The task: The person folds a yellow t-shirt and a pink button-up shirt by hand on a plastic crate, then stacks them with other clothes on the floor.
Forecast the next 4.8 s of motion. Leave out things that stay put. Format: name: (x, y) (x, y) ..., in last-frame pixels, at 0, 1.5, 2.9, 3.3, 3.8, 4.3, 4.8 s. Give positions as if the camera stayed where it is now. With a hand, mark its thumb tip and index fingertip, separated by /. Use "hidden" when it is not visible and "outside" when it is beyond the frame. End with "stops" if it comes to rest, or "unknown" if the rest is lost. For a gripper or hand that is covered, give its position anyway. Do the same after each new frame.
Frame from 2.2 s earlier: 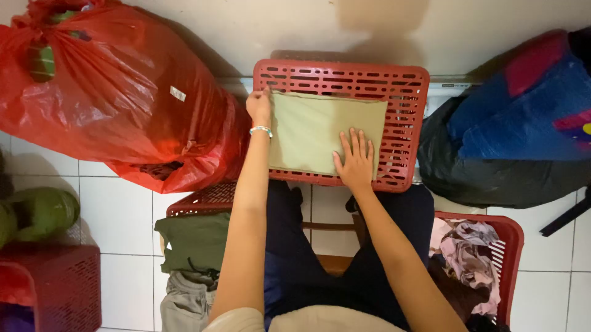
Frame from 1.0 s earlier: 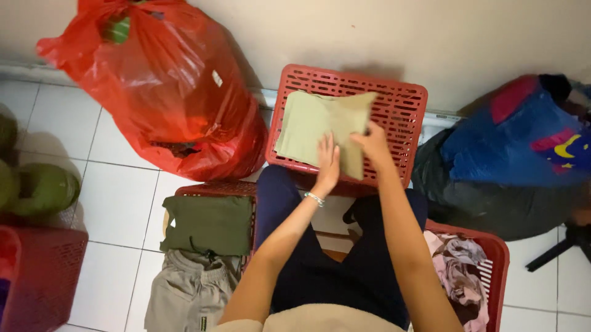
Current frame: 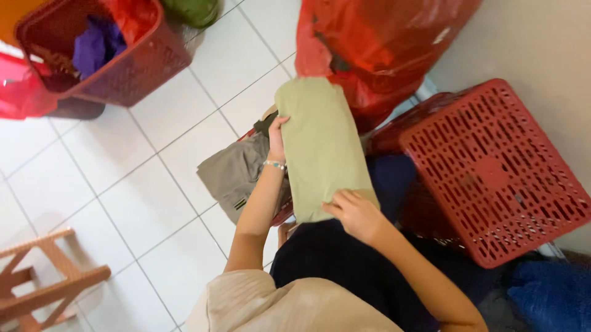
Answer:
light green folded garment: (323, 149) (317, 125) stops
red perforated plastic crate: (492, 172) (511, 157) (509, 161) (530, 157) stops
left hand: (286, 118)/(300, 107) (412, 144)/(410, 122) (419, 163)/(438, 143) (421, 190)/(432, 181) (449, 276)/(457, 279) (400, 283)/(401, 280) (390, 279)/(390, 273)
right hand: (341, 215)/(325, 206) (480, 214)/(528, 228) (464, 209)/(496, 205) (487, 282)/(501, 288) (398, 282)/(409, 287) (408, 287)/(420, 289) (404, 280)/(414, 284)

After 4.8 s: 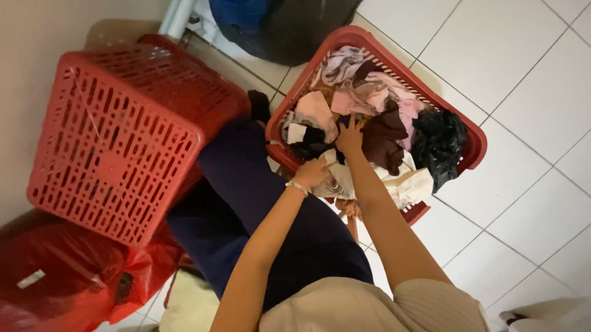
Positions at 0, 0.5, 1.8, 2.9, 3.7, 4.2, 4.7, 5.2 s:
yellow printed t-shirt: hidden hidden hidden (370, 128) (384, 154) (363, 163) (153, 170) (126, 273)
dark brown garment: (384, 140) (384, 140) (384, 140) (317, 112) (319, 131) stops
cream garment: (406, 185) (406, 185) (406, 185) (320, 146) (319, 169) stops
left hand: (328, 171)/(325, 164) (329, 166)/(327, 159) (322, 154)/(325, 146) (319, 150)/(313, 145) (346, 194)/(349, 160) (332, 165)/(333, 151) (147, 277)/(139, 218) (179, 319)/(94, 298)
right hand: (335, 135)/(339, 120) (335, 132)/(334, 127) (321, 135)/(318, 132) (355, 149)/(370, 135) (372, 174)/(375, 168) (341, 192)/(353, 181) (264, 197)/(266, 155) (174, 224)/(152, 205)

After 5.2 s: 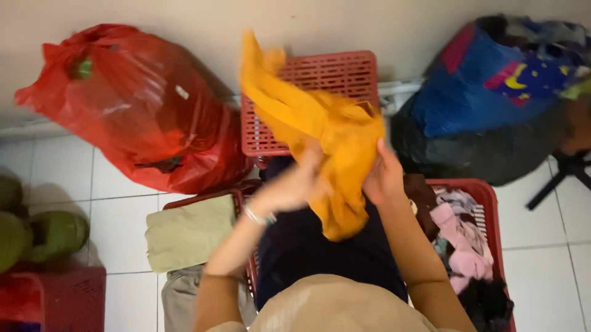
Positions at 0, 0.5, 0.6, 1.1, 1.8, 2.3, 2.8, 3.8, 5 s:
yellow printed t-shirt: (325, 138) (283, 167) (278, 155) (298, 132) (291, 133) (275, 162) (301, 193) (267, 60) (311, 83)
left hand: (330, 186)/(319, 129) (251, 155)/(270, 133) (243, 145)/(265, 122) (308, 147)/(280, 115) (297, 149)/(298, 148) (141, 165)/(140, 159) (112, 221)/(105, 216) (41, 120)/(6, 115) (129, 174)/(141, 166)
right hand: (379, 143)/(359, 128) (327, 187)/(325, 162) (320, 198)/(321, 173) (341, 154)/(336, 149) (328, 141)/(330, 141) (401, 126)/(404, 115) (489, 167)/(481, 152) (530, 50)/(530, 33) unknown

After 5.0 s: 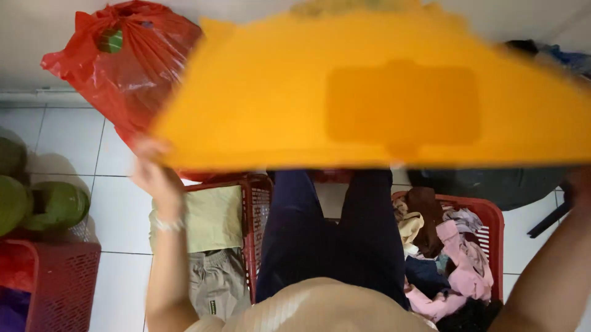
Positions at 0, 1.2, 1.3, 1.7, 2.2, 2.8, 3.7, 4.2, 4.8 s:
yellow printed t-shirt: (351, 92) (347, 143) (344, 143) (344, 145) (361, 166) (366, 161) (327, 70) (340, 71) (340, 131)
left hand: (154, 158)/(166, 150) (292, 221)/(303, 205) (295, 218)/(303, 204) (290, 177)/(288, 168) (302, 191)/(300, 180) (285, 185)/(290, 175) outside (227, 141)/(235, 130) (260, 212)/(265, 205)

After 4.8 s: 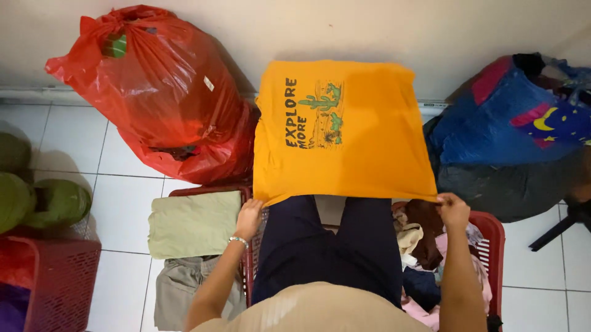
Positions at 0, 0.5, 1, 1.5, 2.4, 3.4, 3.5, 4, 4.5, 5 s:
yellow printed t-shirt: (340, 131) (334, 132) (378, 5) (340, 119) (336, 95) (347, 111) (346, 111) (339, 105) (344, 103) (341, 93)
left hand: (259, 211)/(263, 204) (237, 160)/(238, 157) outside (266, 193)/(271, 184) (253, 80)/(257, 60) (264, 150)/(263, 151) (268, 153)/(265, 154) (287, 106)/(281, 102) (285, 77)/(284, 77) (296, 49)/(292, 48)
right hand: (439, 196)/(438, 193) (446, 201)/(452, 199) outside (443, 178)/(445, 179) (461, 106)/(470, 100) (449, 161)/(450, 164) (446, 160)/(449, 161) (366, 111)/(366, 106) (325, 90)/(330, 88) (341, 72)/(347, 74)

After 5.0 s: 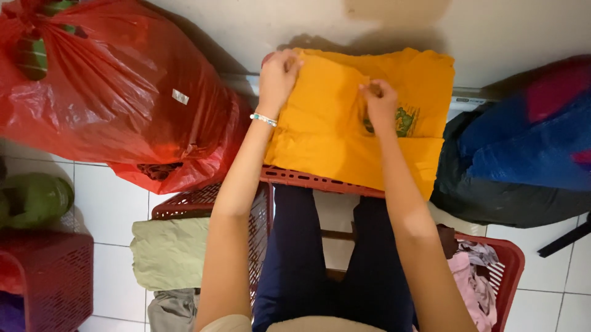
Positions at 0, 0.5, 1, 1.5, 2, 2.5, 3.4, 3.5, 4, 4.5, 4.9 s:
left hand: (301, 61)/(295, 58) (267, 141)/(278, 143) (290, 154)/(275, 134) (290, 122)/(288, 101) (291, 152)/(293, 117) (297, 131)/(295, 122) (273, 173)/(264, 164) (275, 179)/(264, 169) (269, 174)/(261, 168) (251, 189)/(247, 189) (254, 160)/(253, 157)
right hand: (361, 86)/(368, 87) (351, 153)/(349, 151) (342, 161)/(353, 153) (352, 148)/(358, 129) (337, 170)/(352, 135) (443, 146)/(446, 144) (428, 175)/(418, 182) (432, 180)/(427, 174) (432, 183)/(428, 179) (448, 201)/(451, 193) (442, 183)/(442, 180)

